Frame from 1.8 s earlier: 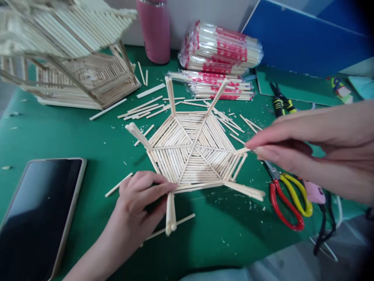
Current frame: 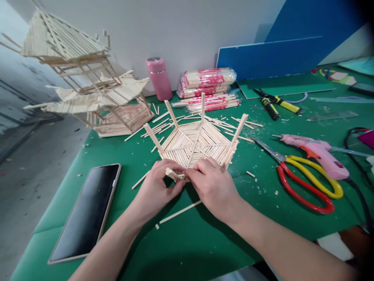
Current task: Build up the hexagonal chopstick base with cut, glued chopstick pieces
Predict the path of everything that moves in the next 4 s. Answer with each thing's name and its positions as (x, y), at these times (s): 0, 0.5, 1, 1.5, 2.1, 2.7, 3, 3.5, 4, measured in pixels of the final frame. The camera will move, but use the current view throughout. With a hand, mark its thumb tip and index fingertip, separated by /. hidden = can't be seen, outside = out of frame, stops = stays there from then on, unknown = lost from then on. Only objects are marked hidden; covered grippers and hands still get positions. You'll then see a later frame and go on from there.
cut chopstick piece: (185, 175) (182, 176) (199, 173) (197, 172) (197, 171) (198, 172) (200, 172) (204, 172) (203, 173)
right hand: (192, 175)/(189, 177) (192, 175)/(189, 178) (202, 198)/(193, 181) (204, 191)/(201, 172) (203, 192)/(201, 173) (207, 193)/(204, 180) (237, 183)/(232, 175) (237, 174)/(228, 168) (237, 177)/(230, 174)

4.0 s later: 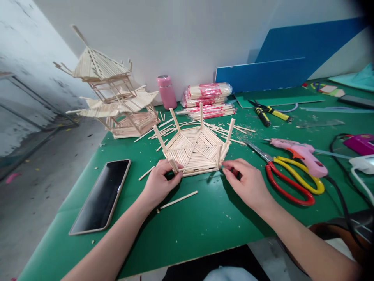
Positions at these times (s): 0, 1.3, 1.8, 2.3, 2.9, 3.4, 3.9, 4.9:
cut chopstick piece: (199, 168) (179, 169) (180, 171) (179, 170) (179, 169) (179, 170) (178, 167) (194, 164)
left hand: (182, 173)/(183, 171) (173, 174)/(178, 168) (174, 178)/(178, 169) (173, 177)/(177, 168) (174, 176)/(179, 167) (175, 173)/(180, 165) stops
right hand: (227, 172)/(222, 170) (187, 168)/(182, 168) unknown

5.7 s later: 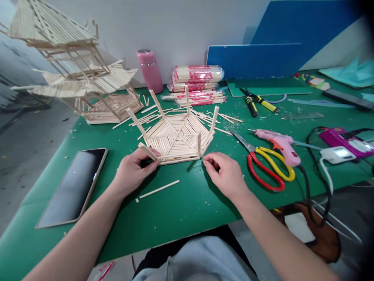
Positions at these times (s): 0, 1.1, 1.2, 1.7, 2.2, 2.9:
right hand: (208, 163)/(204, 164) (209, 164)/(204, 161) (209, 164)/(204, 161) (208, 164)/(204, 161) (206, 165)/(203, 162) (197, 171)/(193, 166)

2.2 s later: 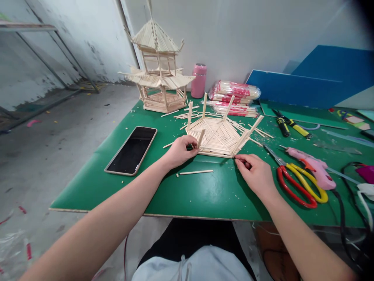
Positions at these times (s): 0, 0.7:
right hand: (238, 161)/(235, 159) (232, 163)/(227, 158)

